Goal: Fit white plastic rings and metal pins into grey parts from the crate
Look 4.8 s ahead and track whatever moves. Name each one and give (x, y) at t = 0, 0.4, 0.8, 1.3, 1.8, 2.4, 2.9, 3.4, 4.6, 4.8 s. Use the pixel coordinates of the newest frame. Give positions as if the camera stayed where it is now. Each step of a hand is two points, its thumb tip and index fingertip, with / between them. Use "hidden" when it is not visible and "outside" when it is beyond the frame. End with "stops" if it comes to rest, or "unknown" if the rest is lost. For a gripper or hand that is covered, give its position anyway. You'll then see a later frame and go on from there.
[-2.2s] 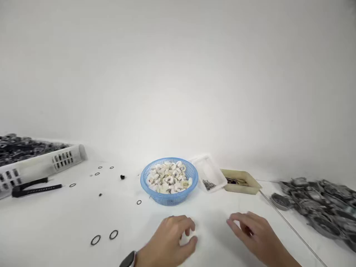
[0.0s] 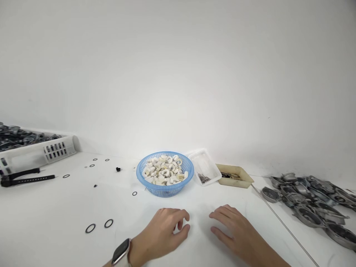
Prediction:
right hand: (215, 227)/(209, 222) (211, 229)/(212, 224) (211, 237)/(206, 217) (212, 239)/(210, 229) (212, 227)/(208, 217) (212, 227)/(208, 217) (221, 237)/(208, 221) (215, 234)/(214, 233) (215, 229)/(211, 229) (214, 227)/(212, 229)

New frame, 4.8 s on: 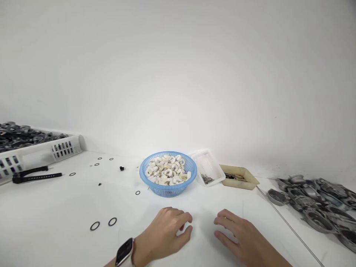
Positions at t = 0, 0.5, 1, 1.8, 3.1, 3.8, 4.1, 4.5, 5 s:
left hand: (188, 226)/(190, 227) (187, 227)/(189, 230) (187, 228)/(189, 229) (188, 226)/(190, 227) (188, 225)/(188, 228) (187, 225)/(187, 229) (187, 227)/(188, 231) (187, 227)/(186, 231) (187, 227)/(185, 232)
right hand: (218, 229)/(215, 231) (217, 234)/(213, 232) (225, 243)/(214, 231) (217, 232)/(214, 232) (221, 236)/(220, 240) (224, 235)/(221, 241) (221, 233)/(216, 235) (221, 232)/(214, 231) (221, 234)/(219, 240)

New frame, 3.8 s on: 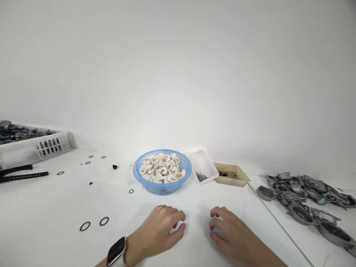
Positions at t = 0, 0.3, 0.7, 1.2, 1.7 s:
right hand: (216, 230)/(213, 236) (213, 229)/(209, 231) (213, 228)/(207, 227) (213, 230)/(212, 235) (219, 231)/(209, 229)

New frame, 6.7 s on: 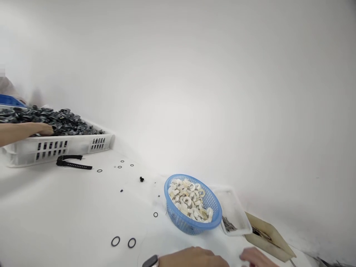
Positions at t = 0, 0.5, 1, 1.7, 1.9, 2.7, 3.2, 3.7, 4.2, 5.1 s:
white plastic ring: hidden hidden (194, 202) (227, 266) (224, 256) outside outside outside outside outside

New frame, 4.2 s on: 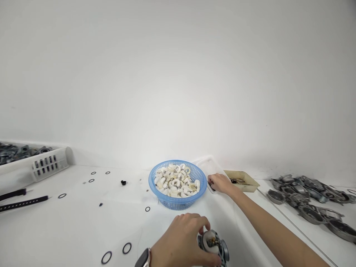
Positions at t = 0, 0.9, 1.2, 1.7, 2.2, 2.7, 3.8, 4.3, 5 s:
small metal pin: hidden (217, 188) (221, 221) (219, 226) (218, 231) (218, 232) hidden hidden hidden
left hand: outside/(209, 239) (215, 258)/(211, 239) (217, 255)/(211, 238) (217, 252)/(210, 238) (219, 253)/(212, 239) (218, 252)/(211, 239) (216, 254)/(212, 239) (217, 252)/(212, 238) (207, 230)/(205, 223)
right hand: (209, 185)/(209, 181) (214, 184)/(214, 184) (220, 218)/(222, 219) (218, 223)/(218, 221) (218, 224)/(218, 221) (217, 226)/(218, 224) (227, 249)/(214, 228) (228, 247)/(214, 228) outside/(207, 223)

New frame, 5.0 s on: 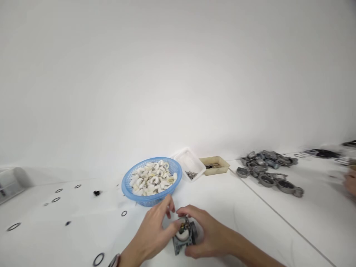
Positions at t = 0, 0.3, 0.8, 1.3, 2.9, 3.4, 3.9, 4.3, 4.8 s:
grey metal housing: (185, 234) (204, 220) (326, 200) (317, 204) hidden hidden hidden hidden hidden
white plastic ring: (182, 231) (203, 215) hidden hidden hidden hidden hidden hidden hidden
left hand: (176, 221)/(174, 215) (177, 213)/(172, 215) unknown
right hand: (189, 255)/(176, 214) (207, 235)/(198, 201) (311, 191)/(318, 187) (293, 176)/(298, 171) (207, 214)/(203, 214) unknown

